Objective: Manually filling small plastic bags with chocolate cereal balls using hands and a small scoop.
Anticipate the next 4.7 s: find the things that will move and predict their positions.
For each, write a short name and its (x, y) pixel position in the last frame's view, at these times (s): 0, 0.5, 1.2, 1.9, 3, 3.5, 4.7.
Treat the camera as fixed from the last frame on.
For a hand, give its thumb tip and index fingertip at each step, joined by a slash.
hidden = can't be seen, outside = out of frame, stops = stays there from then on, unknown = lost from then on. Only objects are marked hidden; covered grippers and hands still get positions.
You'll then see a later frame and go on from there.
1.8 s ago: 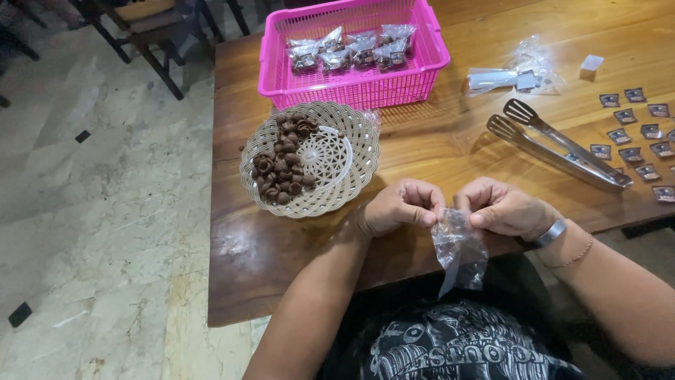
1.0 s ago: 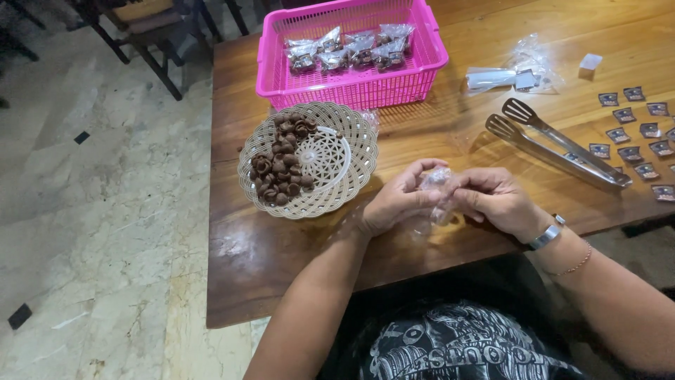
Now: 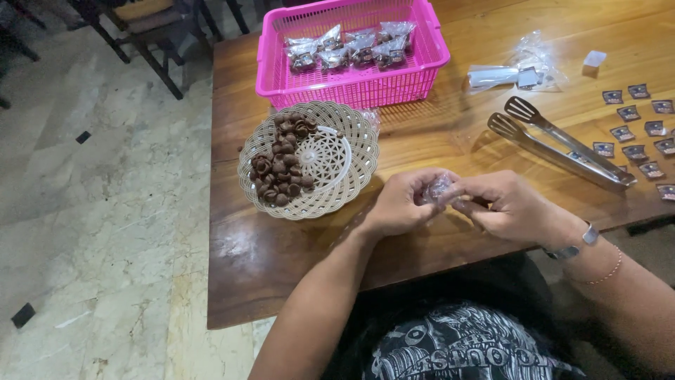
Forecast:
small clear plastic bag: (438, 191) (439, 202) (439, 210) (426, 193) (361, 232) stops
metal slotted tongs: (562, 146) (562, 146) (562, 146) (544, 143) (407, 121) (332, 118) (394, 156)
left hand: (441, 207)/(460, 185) (438, 219)/(466, 191) (443, 235)/(471, 189) (444, 210)/(446, 172) (385, 240)/(381, 198) (387, 243)/(382, 201) (376, 243)/(374, 199)
right hand: (457, 208)/(446, 209) (479, 234)/(438, 217) (455, 243)/(452, 235) (527, 160)/(537, 141) (395, 138)/(383, 98) (326, 128)/(317, 102) (393, 166)/(359, 150)

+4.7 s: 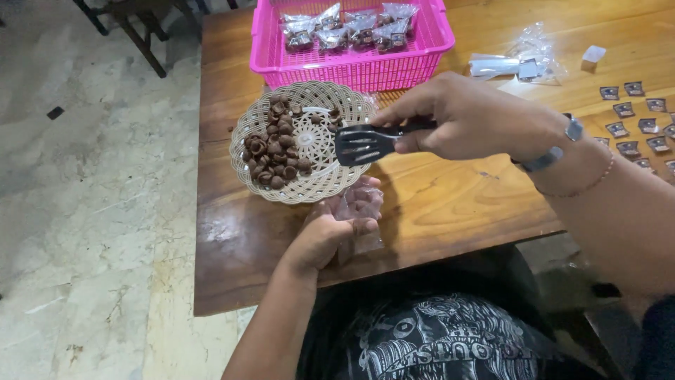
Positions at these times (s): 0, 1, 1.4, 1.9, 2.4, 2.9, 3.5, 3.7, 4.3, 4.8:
metal slotted tongs: (406, 135) (386, 121) (421, 172) (418, 170) (397, 96) (390, 77) (372, 110) (373, 113) (421, 178) (385, 116)
left hand: (378, 228)/(375, 183) (383, 224)/(380, 181) (378, 230)/(374, 185) (379, 230)/(378, 200) (377, 232)/(380, 191) stops
right hand: (400, 147)/(364, 130) (389, 142)/(375, 124) (423, 182)/(381, 170) (409, 187)/(373, 159) (377, 116)/(373, 73) (373, 95)/(367, 50) (362, 122)/(352, 104) (369, 122)/(357, 104) (413, 191)/(380, 168) (384, 126)/(365, 100)

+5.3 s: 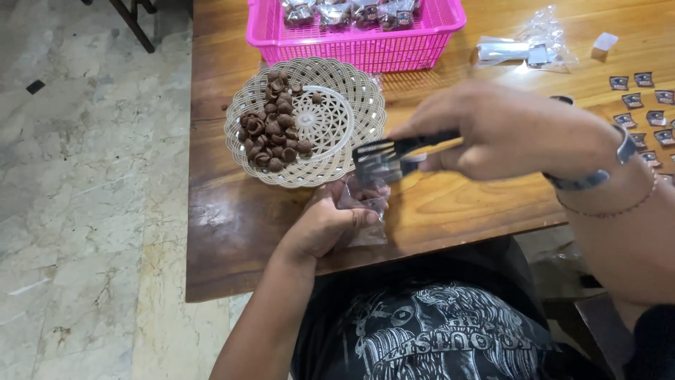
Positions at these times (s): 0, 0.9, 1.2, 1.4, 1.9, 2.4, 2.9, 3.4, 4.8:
metal slotted tongs: (427, 150) (307, 73) (312, 74) (322, 72) (318, 82) (323, 90) (376, 101) (428, 166) (412, 131)
right hand: (428, 163)/(383, 138) (304, 82)/(289, 65) (310, 80)/(298, 70) (322, 79)/(309, 70) (318, 90)/(301, 73) (320, 96)/(312, 82) (376, 112)/(356, 106) (418, 184)/(380, 144) (402, 142)/(369, 130)

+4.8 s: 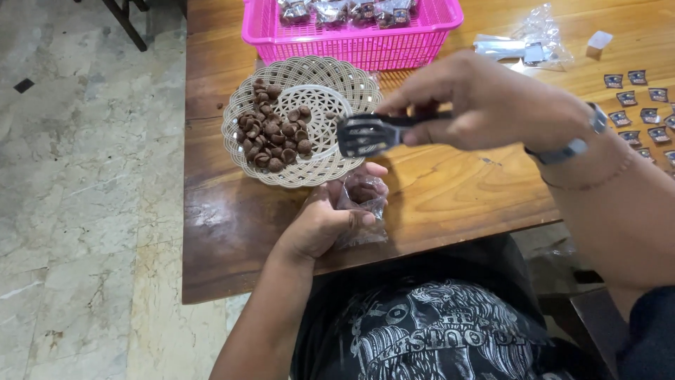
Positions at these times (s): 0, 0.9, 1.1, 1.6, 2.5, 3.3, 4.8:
metal slotted tongs: (413, 127) (383, 109) (405, 118) (422, 110) (409, 112) (311, 24) (261, 58)
left hand: (374, 224)/(380, 175) (372, 224)/(381, 175) (372, 223)/(382, 175) (373, 223)/(385, 175) (372, 222)/(384, 175) (383, 221)/(391, 178) (373, 232)/(389, 196)
right hand: (403, 138)/(369, 125) (379, 118)/(358, 99) (400, 132)/(367, 112) (408, 128)/(380, 96) (404, 124)/(375, 111) (298, 32)/(302, 35) (269, 51)/(248, 53)

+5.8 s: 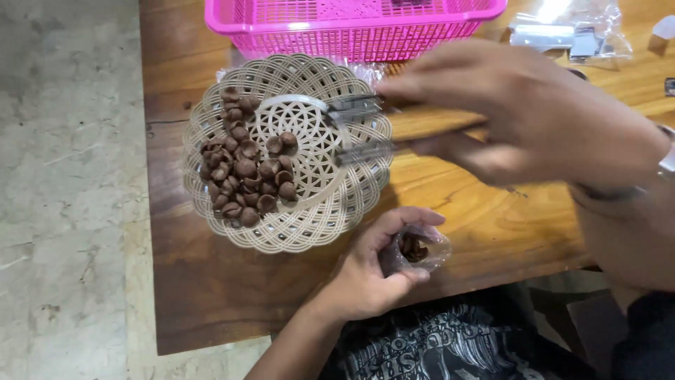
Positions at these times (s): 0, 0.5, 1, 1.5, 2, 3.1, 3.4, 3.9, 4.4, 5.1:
small clear plastic bag: (417, 249) (409, 247) (398, 241) (398, 242) (399, 243) (396, 256) (420, 252) (437, 202) (437, 190) (430, 190)
metal slotted tongs: (417, 121) (336, 119) (476, 172) (457, 141) (335, 114) (548, 148) (558, 146) (582, 164) stops
left hand: (422, 271)/(436, 223) (404, 268)/(426, 223) (415, 260)/(411, 204) (410, 263)/(420, 216) (417, 268)/(420, 221) (390, 257)/(413, 207) (413, 231)/(439, 206) (437, 199)/(426, 154) (440, 208)/(420, 154) (437, 211)/(426, 158)
right hand: (417, 153)/(369, 94) (337, 133)/(305, 105) (462, 195)/(429, 153) (435, 170)/(401, 108) (327, 128)/(292, 90) (531, 159)/(527, 116) (527, 167)/(546, 111) (452, 189)/(459, 183) (442, 194)/(447, 189) (436, 208)/(440, 199)

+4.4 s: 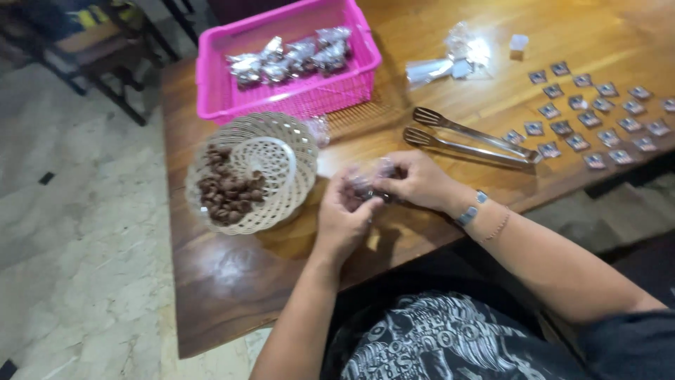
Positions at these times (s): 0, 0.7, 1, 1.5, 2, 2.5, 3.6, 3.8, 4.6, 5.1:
left hand: (381, 198)/(357, 163) (381, 201)/(363, 166) (375, 197)/(358, 166) (374, 191)/(357, 166) (377, 197)/(358, 163) (375, 201)/(358, 166) (377, 199)/(364, 167) (378, 199)/(365, 166) (377, 198)/(367, 168) (376, 206)/(369, 172)
right hand: (370, 182)/(372, 178) (368, 192)/(369, 185) (370, 207)/(366, 188) (365, 208)/(362, 186) (368, 192)/(367, 185) (370, 186)/(373, 185) (372, 200)/(356, 179) (373, 202)/(356, 178) (374, 204)/(361, 188) (373, 197)/(369, 190)

